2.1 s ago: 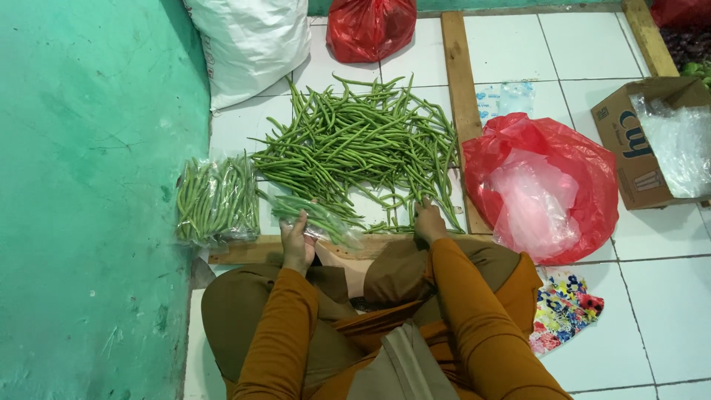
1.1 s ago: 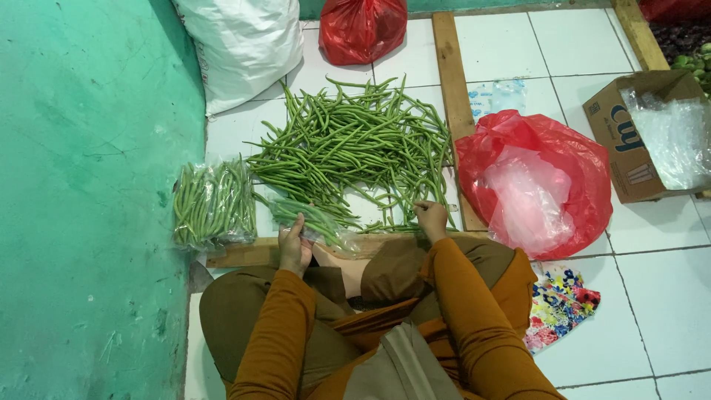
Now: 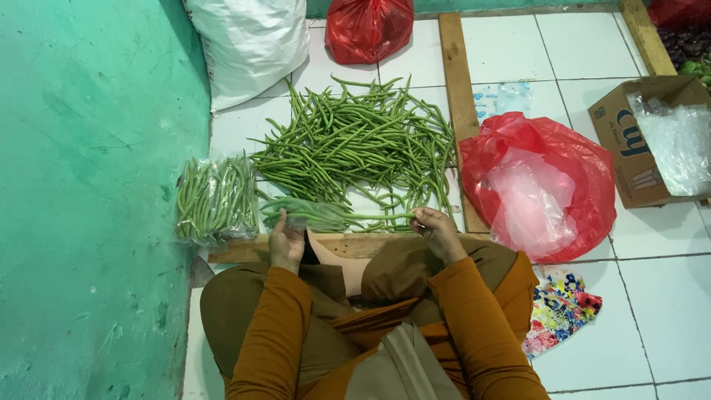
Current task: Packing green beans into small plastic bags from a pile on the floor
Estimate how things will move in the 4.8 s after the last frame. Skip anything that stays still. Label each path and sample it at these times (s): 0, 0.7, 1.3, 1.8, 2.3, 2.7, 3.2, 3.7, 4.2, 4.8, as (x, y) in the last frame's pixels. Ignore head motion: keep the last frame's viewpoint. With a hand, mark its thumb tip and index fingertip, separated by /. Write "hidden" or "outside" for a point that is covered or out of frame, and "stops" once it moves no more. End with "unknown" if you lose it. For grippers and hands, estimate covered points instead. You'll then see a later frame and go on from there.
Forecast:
small clear plastic bag of green beans: (304, 214) (313, 216) (316, 211) (318, 212) (319, 209) (318, 210) (331, 214) (328, 218) stops
green bean: (383, 217) (370, 226) (361, 230) (364, 229) (359, 224) hidden hidden hidden hidden hidden
left hand: (284, 212)/(289, 213) (302, 216)/(298, 207) (332, 233)/(317, 212) (316, 226)/(304, 212) (330, 229)/(303, 209) (327, 229)/(300, 214) (356, 238)/(331, 220) (331, 221)/(328, 214) (330, 212)/(325, 213) (325, 220)/(323, 212)
right hand: (415, 210)/(410, 210) (401, 220)/(395, 218) (385, 229)/(381, 226) (394, 224)/(390, 223) (383, 229)/(384, 223) (378, 235)/(378, 233) (364, 241)/(367, 235) (362, 246)/(367, 240) (363, 247)/(366, 232) (372, 236)/(374, 230)

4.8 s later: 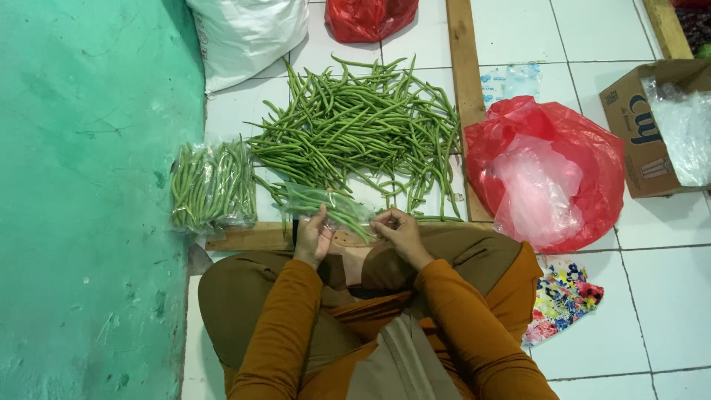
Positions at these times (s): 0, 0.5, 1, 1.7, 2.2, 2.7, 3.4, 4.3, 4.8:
small clear plastic bag of green beans: (328, 208) (305, 201) (306, 200) (301, 201) (304, 200) (302, 200) (320, 204) (329, 206) (327, 206)
green bean: hidden hidden hidden (344, 213) (374, 195) (373, 201) hidden hidden hidden
left hand: (324, 207)/(322, 199) (286, 199)/(290, 202) (276, 194)/(288, 192) (276, 195)/(286, 191) (288, 202)/(289, 198) (284, 200)/(288, 204) (324, 208)/(315, 196) (339, 214)/(330, 202) (334, 210)/(327, 203)
right hand: (372, 224)/(375, 218) (401, 205)/(404, 201) (363, 224)/(359, 215) (358, 215)/(366, 216) (402, 197)/(400, 194) (404, 200)/(402, 196) (365, 221)/(368, 212) (359, 229)/(362, 217) (370, 219)/(371, 217)

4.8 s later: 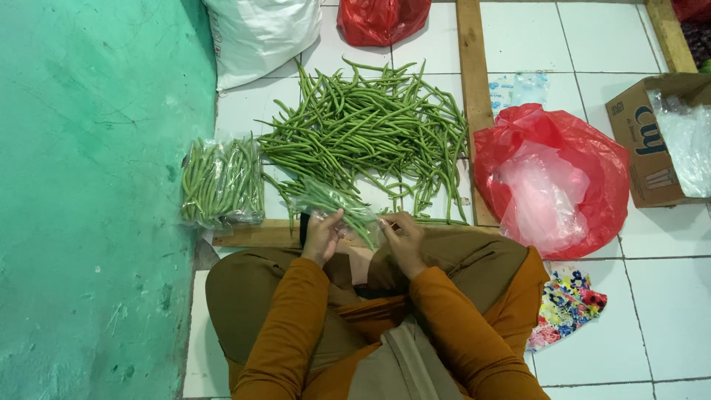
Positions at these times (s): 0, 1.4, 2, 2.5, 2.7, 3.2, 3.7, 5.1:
small clear plastic bag of green beans: (336, 206) (289, 199) (294, 201) (296, 199) (302, 199) (314, 200) (321, 200) (331, 206)
green bean: hidden hidden (378, 186) (382, 193) (375, 198) (364, 203) (354, 214) hidden
left hand: (342, 210)/(335, 203) (281, 200)/(279, 203) (299, 200)/(290, 207) (294, 201)/(288, 206) (299, 200)/(291, 201) (304, 206)/(300, 199) (325, 213)/(314, 197) (338, 211)/(330, 204)
right hand: (379, 219)/(380, 217) (339, 221)/(339, 216) (399, 200)/(399, 191) (408, 205)/(409, 196) (399, 209)/(400, 199) (386, 215)/(388, 205) (376, 224)/(376, 212) (373, 222)/(375, 214)

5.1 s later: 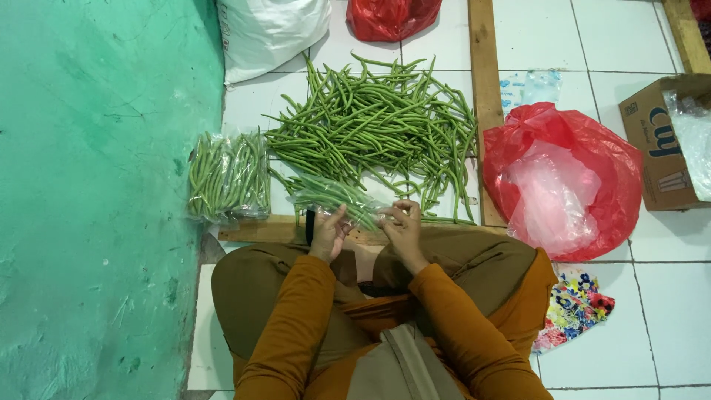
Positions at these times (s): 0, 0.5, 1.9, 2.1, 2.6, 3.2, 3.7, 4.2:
small clear plastic bag of green beans: (338, 201) (339, 201) (306, 186) (305, 186) (305, 187) (319, 193) (334, 196) (336, 198)
green bean: hidden hidden (356, 201) (361, 200) (404, 183) (379, 194) hidden hidden
left hand: (344, 206)/(336, 199) (342, 206)/(332, 200) (281, 195)/(295, 194) (282, 195)/(295, 191) (280, 195)/(297, 191) (317, 199)/(311, 198) (335, 202)/(327, 196) (344, 206)/(337, 198)
right hand: (380, 219)/(382, 210) (383, 216)/(383, 206) (375, 210)/(377, 208) (380, 205)/(380, 201) (432, 190)/(429, 182) (406, 196)/(404, 190) (381, 208)/(384, 200) (374, 213)/(377, 207)

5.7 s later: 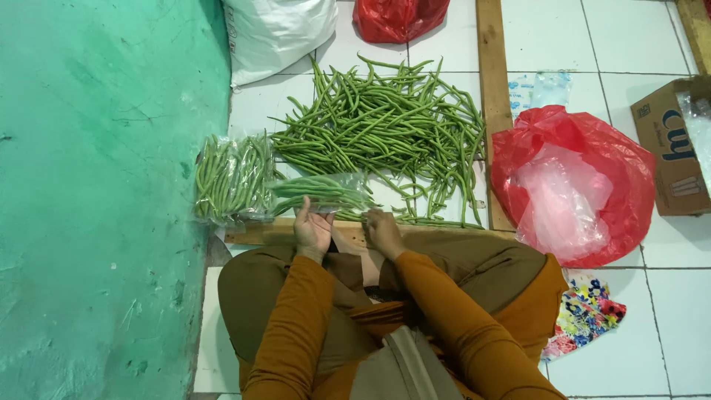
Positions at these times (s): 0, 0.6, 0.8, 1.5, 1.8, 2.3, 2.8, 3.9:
small clear plastic bag of green beans: (319, 192) (322, 193) (321, 193) (315, 195) (320, 197) (332, 197) (330, 197) (343, 199)
green bean: hidden (351, 215) (361, 212) (413, 193) (400, 198) (375, 203) (377, 202) hidden
left hand: (307, 196)/(316, 195) (312, 198)/(320, 197) (312, 198)/(313, 199) (306, 199)/(308, 200) (314, 197)/(307, 200) (338, 204)/(336, 198) (329, 204)/(327, 201) (340, 209)/(334, 207)
right hand: (368, 224)/(363, 215) (362, 216)/(371, 217) (378, 208)/(378, 205) (440, 190)/(438, 187) (428, 194)/(426, 190) (400, 204)/(398, 198) (402, 205)/(400, 207) (397, 206)/(397, 211)

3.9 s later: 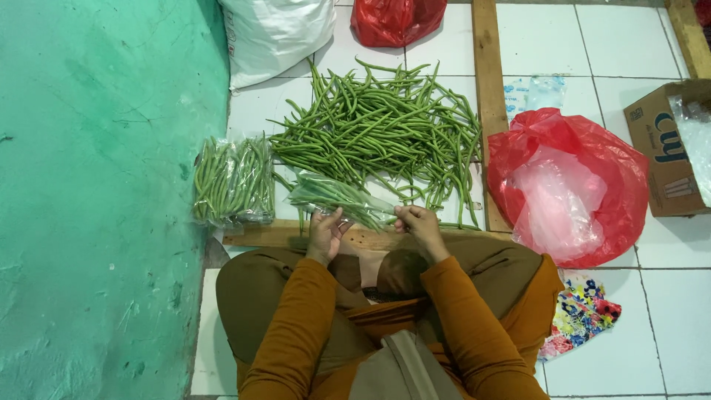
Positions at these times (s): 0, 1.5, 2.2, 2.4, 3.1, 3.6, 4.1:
small clear plastic bag of green beans: (341, 201) (354, 209) (378, 219) (385, 218) (397, 233) (382, 221) (373, 229)
left hand: (338, 211)/(332, 209) (364, 219)/(358, 211) (344, 211)/(340, 193) (361, 224)/(358, 215) (404, 261)/(394, 234) (391, 243)/(369, 225) (379, 232)/(368, 219)
right hand: (394, 208)/(395, 213) (372, 227)/(381, 211) (409, 213)/(404, 199) (432, 209)/(410, 198) (405, 214)/(413, 216) (387, 237)/(395, 201) (378, 240)/(386, 227)

